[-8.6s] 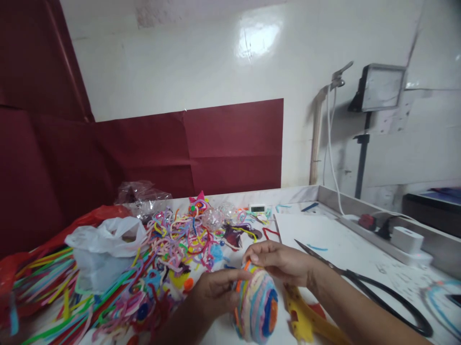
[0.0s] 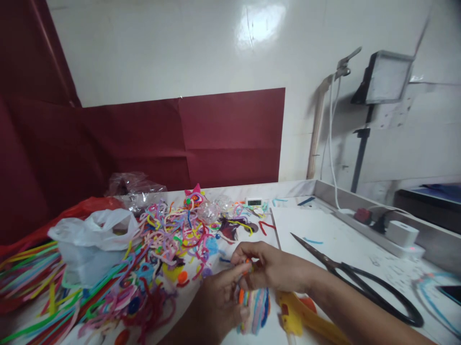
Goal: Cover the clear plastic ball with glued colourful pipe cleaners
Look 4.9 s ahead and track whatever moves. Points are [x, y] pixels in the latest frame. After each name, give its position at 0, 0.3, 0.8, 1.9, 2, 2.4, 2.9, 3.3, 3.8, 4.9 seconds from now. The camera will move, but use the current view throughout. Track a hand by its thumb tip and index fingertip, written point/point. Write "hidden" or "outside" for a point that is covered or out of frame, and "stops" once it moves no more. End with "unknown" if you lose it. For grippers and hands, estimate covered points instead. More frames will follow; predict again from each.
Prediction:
clear plastic ball wrapped in colourful pipe cleaners: [252, 304] [251, 306] [247, 301] [244, 285] [244, 284] [244, 283] [238, 277] [238, 277] [235, 272] [234, 271]
left hand: [255, 315]/[255, 266] [253, 313]/[251, 266] [249, 306]/[245, 266] [235, 286]/[244, 274] [236, 286]/[244, 274] [240, 285]/[242, 263] [234, 278]/[234, 255] [234, 280]/[237, 258] [225, 273]/[228, 274] [231, 273]/[230, 273]
right hand: [246, 291]/[236, 270] [247, 292]/[237, 270] [250, 291]/[246, 273] [249, 274]/[246, 255] [249, 275]/[245, 255] [251, 277]/[247, 253] [246, 271]/[245, 244] [248, 274]/[248, 250] [245, 271]/[248, 251] [242, 268]/[248, 252]

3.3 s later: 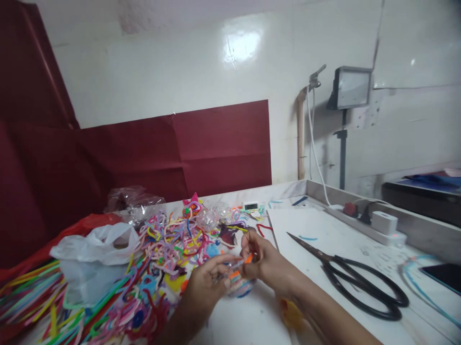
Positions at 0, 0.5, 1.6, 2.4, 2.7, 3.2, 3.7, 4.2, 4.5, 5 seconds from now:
left hand: [234, 279]/[236, 259] [226, 275]/[229, 276] [231, 272]/[230, 274] [227, 276]/[233, 269] [228, 275]/[233, 270] [227, 277]/[231, 270] [228, 277]/[233, 272] stops

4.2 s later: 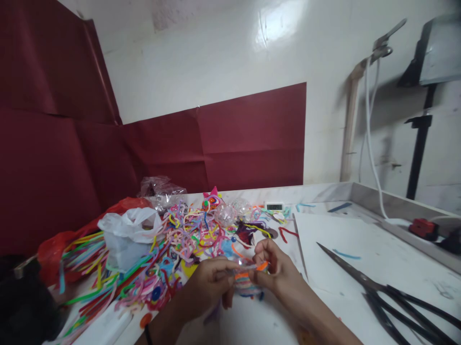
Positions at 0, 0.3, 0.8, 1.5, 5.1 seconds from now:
clear plastic ball wrapped in colourful pipe cleaners: [245, 277] [246, 278] [246, 278] [247, 281] [234, 266]
left hand: [238, 278]/[246, 273] [237, 280]/[247, 274] [239, 280]/[245, 274] [243, 284]/[247, 268] [226, 258]/[230, 252]

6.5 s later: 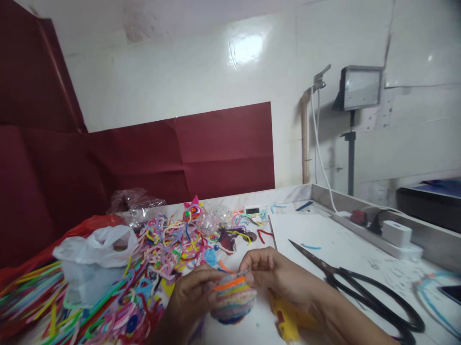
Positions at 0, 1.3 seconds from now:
clear plastic ball wrapped in colourful pipe cleaners: [233, 297] [223, 287]
left hand: [218, 292]/[222, 278] [221, 282]/[228, 280]
right hand: [242, 283]/[240, 278] [232, 282]/[226, 285]

